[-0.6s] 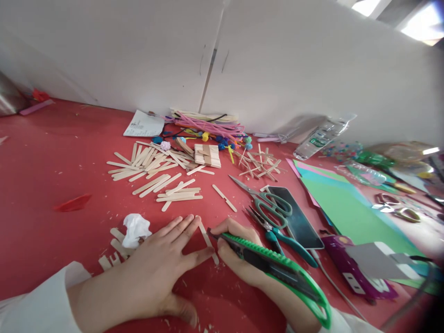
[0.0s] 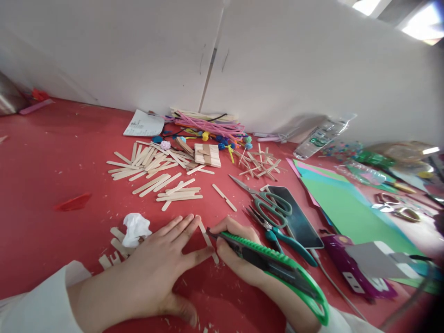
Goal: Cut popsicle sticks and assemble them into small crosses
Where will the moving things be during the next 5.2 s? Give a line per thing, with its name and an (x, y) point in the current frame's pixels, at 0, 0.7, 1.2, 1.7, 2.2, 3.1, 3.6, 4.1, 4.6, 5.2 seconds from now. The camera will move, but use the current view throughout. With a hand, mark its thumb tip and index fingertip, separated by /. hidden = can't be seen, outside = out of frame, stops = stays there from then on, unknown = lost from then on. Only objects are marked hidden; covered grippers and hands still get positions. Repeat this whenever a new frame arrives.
green utility knife: (275, 265) (274, 267) (283, 271) (276, 271) (271, 267) (279, 262) (274, 275) (283, 267) (280, 268) (273, 264)
left hand: (197, 324)/(212, 249) (197, 325)/(213, 248) (193, 321)/(214, 249) (195, 325)/(213, 251) (200, 329)/(213, 253) (196, 330)/(214, 255) outside/(215, 257) unknown

